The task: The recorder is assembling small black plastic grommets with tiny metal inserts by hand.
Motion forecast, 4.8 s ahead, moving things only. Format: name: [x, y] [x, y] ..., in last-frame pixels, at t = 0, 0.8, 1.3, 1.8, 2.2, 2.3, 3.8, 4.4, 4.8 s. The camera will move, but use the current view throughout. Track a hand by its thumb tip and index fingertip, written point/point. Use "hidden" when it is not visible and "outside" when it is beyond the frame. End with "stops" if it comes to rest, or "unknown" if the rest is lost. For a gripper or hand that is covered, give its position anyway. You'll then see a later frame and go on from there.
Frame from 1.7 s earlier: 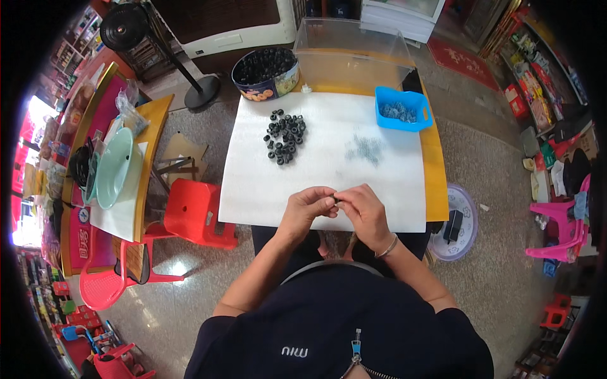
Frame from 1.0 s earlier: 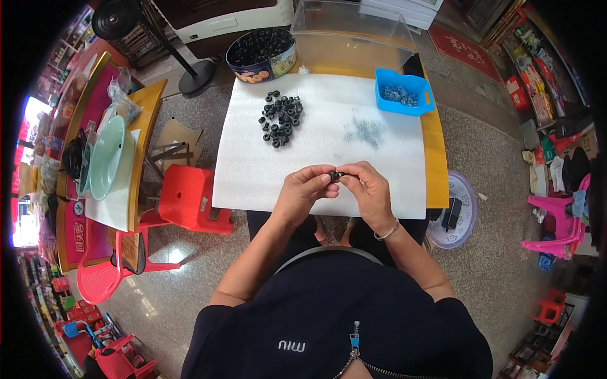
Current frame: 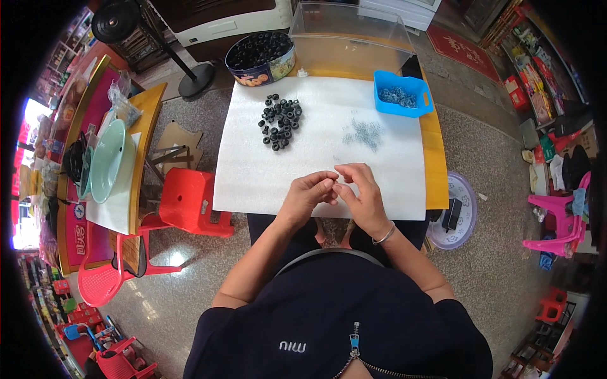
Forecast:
black plastic grommet: hidden hidden [336, 178] [337, 179] [336, 178] [336, 179] hidden [340, 164] [342, 149]
left hand: [331, 181]/[338, 176] [331, 182]/[339, 182] [330, 179]/[335, 173] [330, 178]/[335, 173] [331, 180]/[336, 174] [331, 180]/[336, 174] [340, 178]/[346, 176] [332, 162]/[341, 162] [332, 148]/[341, 147]
right hand: [339, 186]/[338, 169] [339, 191]/[334, 179] [347, 182]/[344, 173] [348, 180]/[343, 173] [348, 182]/[344, 173] [348, 182]/[344, 173] [334, 178]/[329, 166] [341, 174]/[338, 158] [344, 155]/[341, 141]

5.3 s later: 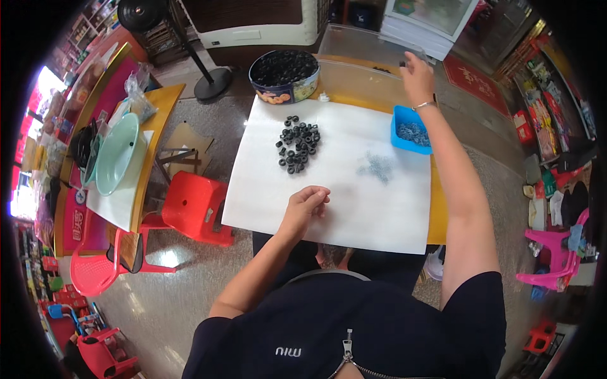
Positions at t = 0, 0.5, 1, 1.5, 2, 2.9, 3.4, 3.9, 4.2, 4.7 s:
black plastic grommet: [279, 144] [278, 145] [289, 154] [338, 206] [342, 205] [329, 203] [323, 202] [318, 202] stops
left hand: [321, 193]/[327, 194] [277, 150]/[276, 148] [283, 156]/[289, 151] [330, 204]/[338, 194] [337, 207]/[337, 193] [322, 200]/[326, 197] [320, 199]/[327, 194] [315, 198]/[326, 194] [316, 201]/[327, 197] [313, 199]/[324, 194]
right hand: [401, 66]/[400, 57] [353, 202]/[351, 198] [353, 211]/[351, 206] [342, 211]/[341, 197] [346, 209]/[346, 200] [351, 194]/[354, 189] [332, 202]/[334, 199] [310, 165]/[312, 163] [287, 146]/[287, 149] [292, 145]/[294, 145]

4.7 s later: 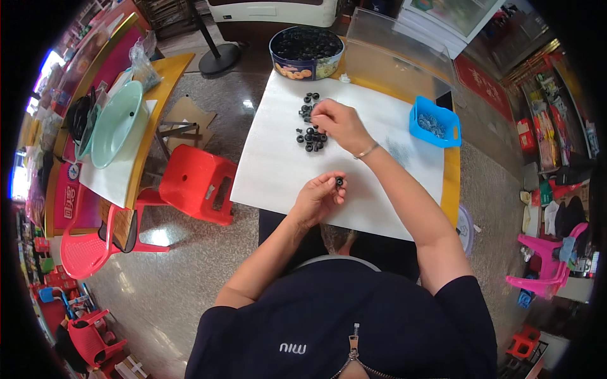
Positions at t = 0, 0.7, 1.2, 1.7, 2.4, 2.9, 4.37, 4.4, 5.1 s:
black plastic grommet: [339, 181] [346, 178] [350, 184] hidden hidden hidden [368, 171] [378, 159] hidden
left hand: [334, 178]/[344, 174] [340, 176]/[347, 171] [346, 180]/[351, 174] [348, 183]/[354, 180] [348, 180]/[355, 182] [353, 184]/[359, 184] [352, 178]/[360, 180] [351, 177]/[358, 178] [341, 178]/[348, 178]
right hand: [317, 121]/[318, 121] [360, 178]/[358, 176] [358, 183]/[359, 180] [357, 187]/[359, 186] [352, 187]/[354, 188] [359, 193]/[359, 186] [374, 174]/[374, 163] [381, 162]/[381, 152] [379, 165]/[376, 162]

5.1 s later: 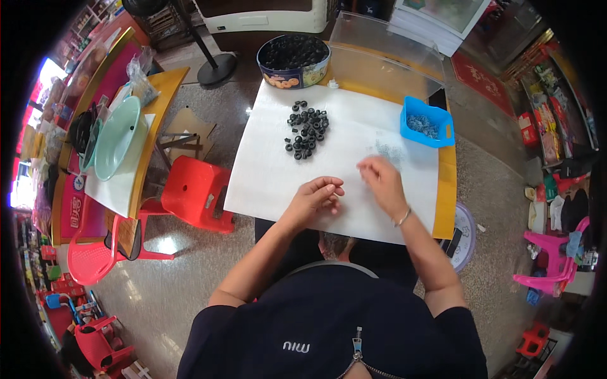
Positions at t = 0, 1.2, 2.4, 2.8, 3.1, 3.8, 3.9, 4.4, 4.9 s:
black plastic grommet: [288, 148] [293, 153] [344, 189] [344, 192] [345, 191] [336, 188] [337, 190] [319, 185] [314, 188]
left hand: [330, 184]/[337, 183] [292, 159]/[291, 148] [340, 188]/[345, 184] [341, 192]/[345, 187] [341, 193]/[345, 188] [331, 187]/[339, 182] [331, 189]/[338, 184] [315, 185]/[323, 180] [311, 187]/[321, 182]
right hand: [367, 169]/[364, 166] [358, 207]/[357, 204] [408, 181]/[409, 178] [401, 170]/[401, 167] [407, 155]/[407, 154] [354, 190]/[352, 186] [348, 191]/[346, 188] [338, 179]/[336, 172] [314, 157]/[309, 152]

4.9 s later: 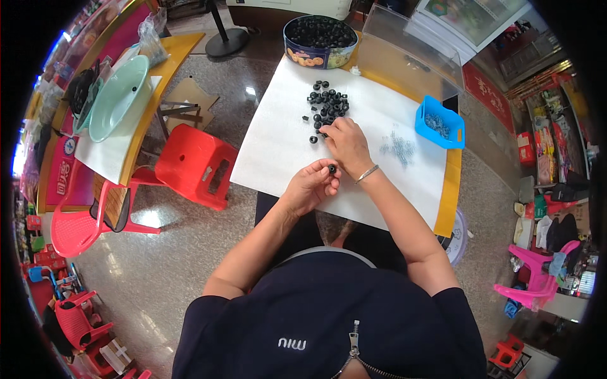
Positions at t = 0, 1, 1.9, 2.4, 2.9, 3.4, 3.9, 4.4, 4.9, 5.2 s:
black plastic grommet: [332, 169] [330, 166] [345, 170] [350, 175] hidden hidden hidden hidden hidden [381, 172]
small black plastic insert: hidden [351, 157] [355, 172] hidden hidden hidden hidden hidden hidden hidden
left hand: [326, 167]/[335, 164] [326, 166]/[333, 162] [341, 169]/[347, 166] [345, 171]/[351, 170] [349, 178]/[353, 175] [352, 180]/[357, 179] [352, 180]/[357, 181] [371, 189]/[379, 187] [372, 175]/[380, 185] [370, 168]/[379, 178]
right hand: [329, 139]/[324, 134] [354, 163]/[354, 156] [358, 176]/[357, 168] [362, 179]/[359, 172] [359, 187]/[358, 178] [360, 189]/[358, 177] [358, 188]/[354, 176] [379, 183]/[367, 175] [381, 186]/[373, 174] [385, 175]/[385, 162]

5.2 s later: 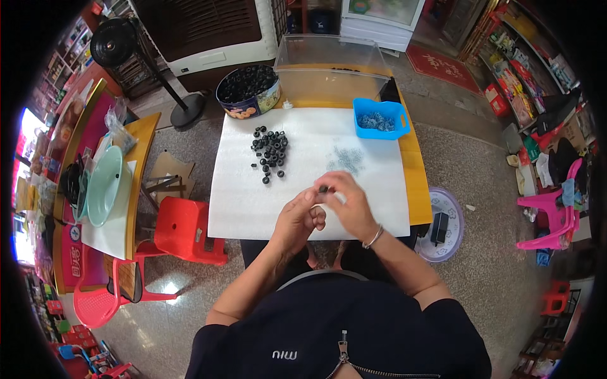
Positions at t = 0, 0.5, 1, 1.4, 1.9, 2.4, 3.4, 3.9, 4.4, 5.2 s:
black plastic grommet: [323, 189] [365, 63] hidden hidden hidden hidden hidden hidden hidden hidden
black plastic grommet: [281, 173] [281, 173] [281, 172] [289, 176] [306, 191] [310, 197] [308, 199] [312, 202] [293, 201] [261, 198]
left hand: [308, 190]/[325, 195] [296, 204]/[303, 205] [287, 201]/[294, 201] [283, 194]/[287, 190] [301, 191]/[309, 187] [305, 196]/[311, 194] [303, 199]/[309, 195] [306, 202]/[312, 199] [314, 208]/[320, 204] [258, 200]/[266, 194]
right hand: [328, 191]/[324, 179] [365, 63]/[364, 56] [286, 179]/[284, 172] [296, 179]/[293, 175] [319, 198]/[312, 189] [366, 187]/[366, 183] [370, 179]/[372, 174] [332, 202]/[332, 200] [318, 207]/[323, 202] [276, 175]/[273, 171]

